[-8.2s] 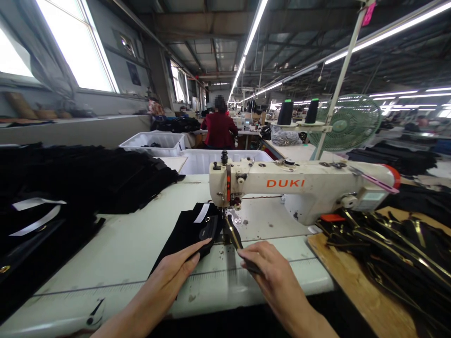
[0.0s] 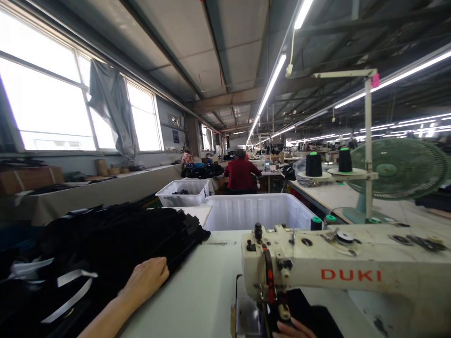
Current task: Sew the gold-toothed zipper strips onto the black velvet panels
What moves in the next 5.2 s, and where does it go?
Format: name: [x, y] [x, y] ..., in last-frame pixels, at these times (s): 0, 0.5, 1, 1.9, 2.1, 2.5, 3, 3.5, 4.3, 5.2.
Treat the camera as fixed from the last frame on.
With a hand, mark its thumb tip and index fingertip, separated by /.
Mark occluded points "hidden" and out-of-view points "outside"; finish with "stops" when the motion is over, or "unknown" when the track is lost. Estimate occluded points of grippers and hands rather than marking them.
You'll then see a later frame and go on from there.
plain black velvet panel: [137, 242] hidden hidden outside outside outside outside outside outside outside

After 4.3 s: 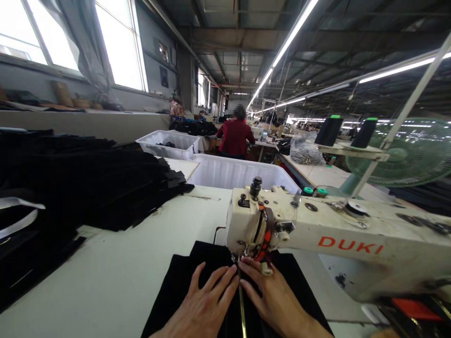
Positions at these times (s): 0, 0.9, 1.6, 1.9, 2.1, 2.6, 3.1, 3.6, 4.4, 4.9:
black velvet panel with leather patch and white label: [280, 299] [279, 302] [282, 298] [281, 298] [282, 298] [280, 296] [281, 295] [284, 317] [296, 327] outside
gold-toothed zipper strip: [242, 306] [239, 308] [238, 302] [238, 302] [239, 302] [239, 300] [239, 299] [241, 321] [245, 316] [243, 331]
plain black velvet panel: [193, 296] [189, 300] [194, 286] [194, 286] [195, 286] [195, 284] [196, 283] [193, 298] [187, 330] [184, 334]
left hand: [232, 327]/[240, 282] [220, 315]/[237, 285] [207, 301]/[237, 283] [209, 301]/[240, 283] [209, 301]/[242, 284] [208, 300]/[239, 283] [221, 307]/[245, 277] [230, 326]/[242, 279] outside outside
right hand: [247, 281]/[236, 265] [245, 288]/[240, 264] [244, 299]/[238, 282] [244, 300]/[237, 283] [245, 299]/[236, 283] [246, 299]/[237, 283] [244, 295]/[235, 275] [246, 297]/[236, 277] outside outside

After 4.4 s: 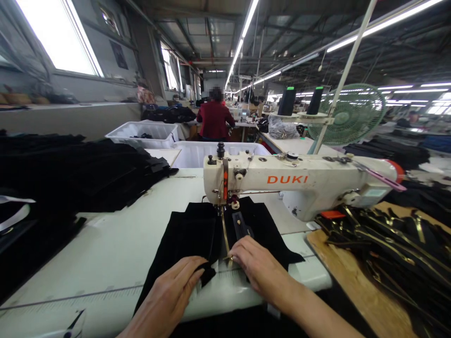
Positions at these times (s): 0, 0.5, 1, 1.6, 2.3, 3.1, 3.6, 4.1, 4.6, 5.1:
black velvet panel with leather patch and white label: [258, 235] [260, 243] [259, 244] [258, 242] [254, 235] [256, 242] [257, 244] [259, 244] [259, 242] [258, 240]
left hand: [201, 274]/[211, 263] [208, 293]/[219, 270] [206, 297]/[227, 273] [211, 270]/[223, 271] [205, 258]/[216, 260] [204, 279]/[220, 267] [200, 290]/[206, 277] [198, 284]/[216, 274] [199, 289]/[225, 275] [202, 289]/[221, 277]
right hand: [239, 264]/[228, 265] [237, 285]/[222, 277] [236, 286]/[222, 268] [230, 288]/[224, 276] [243, 263]/[228, 271] [234, 266]/[221, 267] [233, 284]/[221, 279] [227, 275]/[221, 278] [231, 275]/[225, 266] [229, 273]/[222, 270]

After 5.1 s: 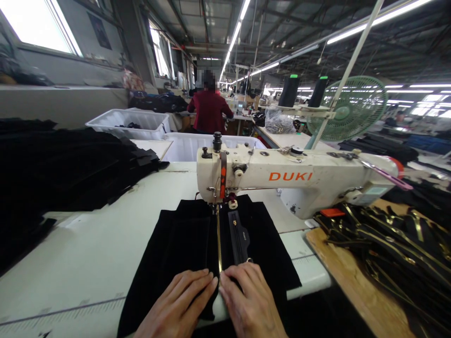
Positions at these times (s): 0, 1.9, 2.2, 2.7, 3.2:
black velvet panel with leather patch and white label: [257, 244] [250, 216] stops
gold-toothed zipper strip: [219, 244] [216, 216] stops
plain black velvet panel: [176, 255] [181, 216] [180, 207] stops
left hand: [195, 302]/[217, 285] [211, 244]/[218, 233] [209, 231]/[221, 221] [201, 224]/[217, 217] [204, 230]/[218, 221]
right hand: [226, 282]/[217, 279] [218, 232]/[217, 238] [221, 226]/[217, 229] [222, 221]/[216, 218] [222, 223]/[219, 214]

